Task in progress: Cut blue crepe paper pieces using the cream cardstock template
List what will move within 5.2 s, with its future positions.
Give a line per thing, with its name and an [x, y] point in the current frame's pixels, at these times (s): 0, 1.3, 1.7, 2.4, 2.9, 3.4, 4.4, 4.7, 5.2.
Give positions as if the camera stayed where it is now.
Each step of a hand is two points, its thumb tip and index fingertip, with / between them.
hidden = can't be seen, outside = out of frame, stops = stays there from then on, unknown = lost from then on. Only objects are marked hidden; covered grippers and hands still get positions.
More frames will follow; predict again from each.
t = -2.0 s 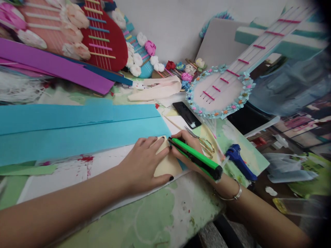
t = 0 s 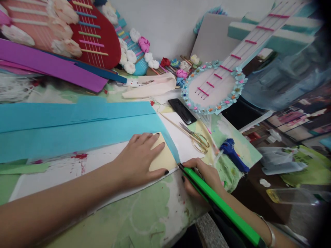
green utility knife: [217, 205] [192, 172] [195, 169] [190, 166] [189, 162] stops
left hand: [164, 169]/[163, 146] [165, 169]/[165, 146] [163, 169]/[165, 146] [164, 170]/[165, 145] [166, 173]/[163, 150] [167, 173]/[163, 150] [161, 161]/[157, 137] [162, 162]/[157, 142] [167, 182]/[164, 150]
right hand: [189, 179]/[186, 169] [180, 156]/[180, 152] [184, 158]/[181, 151] [181, 153]/[182, 148] [179, 150]/[186, 142] [181, 149]/[187, 141] [179, 151]/[187, 142] stops

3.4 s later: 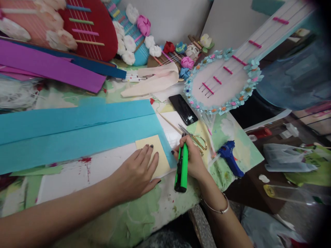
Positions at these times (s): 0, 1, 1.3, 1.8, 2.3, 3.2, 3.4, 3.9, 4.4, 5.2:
left hand: [160, 177]/[158, 155] [155, 165]/[153, 142] [155, 168]/[153, 146] [159, 185]/[159, 155] [157, 176]/[156, 155] [156, 176]/[156, 156] [156, 175]/[156, 156] [156, 176]/[156, 156] [155, 174]/[156, 154] [154, 175]/[155, 151]

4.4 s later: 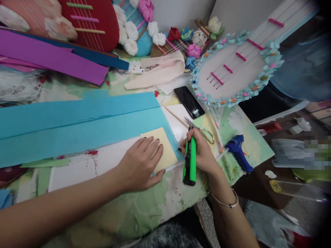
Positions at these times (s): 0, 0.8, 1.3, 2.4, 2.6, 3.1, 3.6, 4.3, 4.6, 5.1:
green utility knife: [190, 159] [190, 159] [190, 159] [189, 159] [185, 159] stops
left hand: [162, 168]/[163, 148] [161, 168]/[161, 145] [158, 170]/[162, 146] [156, 171]/[163, 149] [156, 171]/[163, 148] [156, 172]/[163, 148] [156, 171]/[163, 148] [157, 170]/[163, 148] [156, 173]/[163, 149] [157, 170]/[163, 147]
right hand: [183, 153]/[189, 142] [184, 153]/[189, 143] [182, 152]/[189, 143] [179, 151]/[188, 143] [178, 152]/[187, 143] stops

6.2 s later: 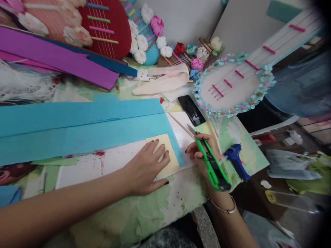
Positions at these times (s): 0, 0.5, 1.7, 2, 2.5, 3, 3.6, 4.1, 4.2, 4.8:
green utility knife: [211, 161] [246, 145] [172, 121] stops
left hand: [167, 180]/[168, 155] [168, 180]/[170, 152] [178, 174]/[172, 151] stops
right hand: [195, 148]/[198, 139] [250, 128]/[206, 125] [151, 128]/[157, 129] stops

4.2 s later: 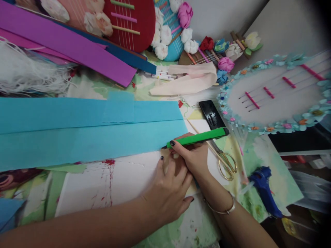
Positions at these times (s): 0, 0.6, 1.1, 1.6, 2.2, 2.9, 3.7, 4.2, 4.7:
green utility knife: [197, 138] [198, 139] [199, 138] [200, 138] [203, 138] [206, 138] [207, 140] [203, 141] [207, 140]
right hand: [171, 141]/[176, 143] [172, 142]/[177, 143] [173, 141]/[177, 143] [174, 141]/[178, 143] [177, 141]/[181, 143] [180, 140]/[183, 142] [182, 141]/[185, 142] [178, 142]/[182, 143] [180, 140]/[184, 143]

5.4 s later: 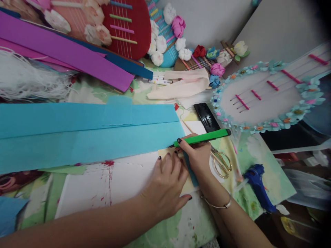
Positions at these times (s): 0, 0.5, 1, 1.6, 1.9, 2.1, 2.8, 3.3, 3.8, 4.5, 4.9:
green utility knife: [202, 138] [202, 137] [204, 138] [205, 137] [205, 137] [205, 138] [207, 137] [210, 137] [212, 137] [214, 137] hidden
left hand: [191, 194]/[182, 165] [191, 194]/[182, 165] [191, 194]/[182, 166] [191, 194]/[182, 166] [191, 194]/[182, 166] [191, 194]/[182, 166] [190, 194]/[182, 166] [190, 193]/[182, 164] [190, 193]/[182, 164] [193, 198]/[181, 166] [173, 173]/[165, 152]
right hand: [178, 139]/[181, 142] [179, 139]/[182, 143] [180, 139]/[183, 142] [183, 138]/[185, 142] [182, 138]/[185, 142] [182, 139]/[185, 142] [185, 138]/[187, 143] [189, 137]/[190, 144] [190, 136]/[190, 144] [193, 135]/[193, 143] unknown

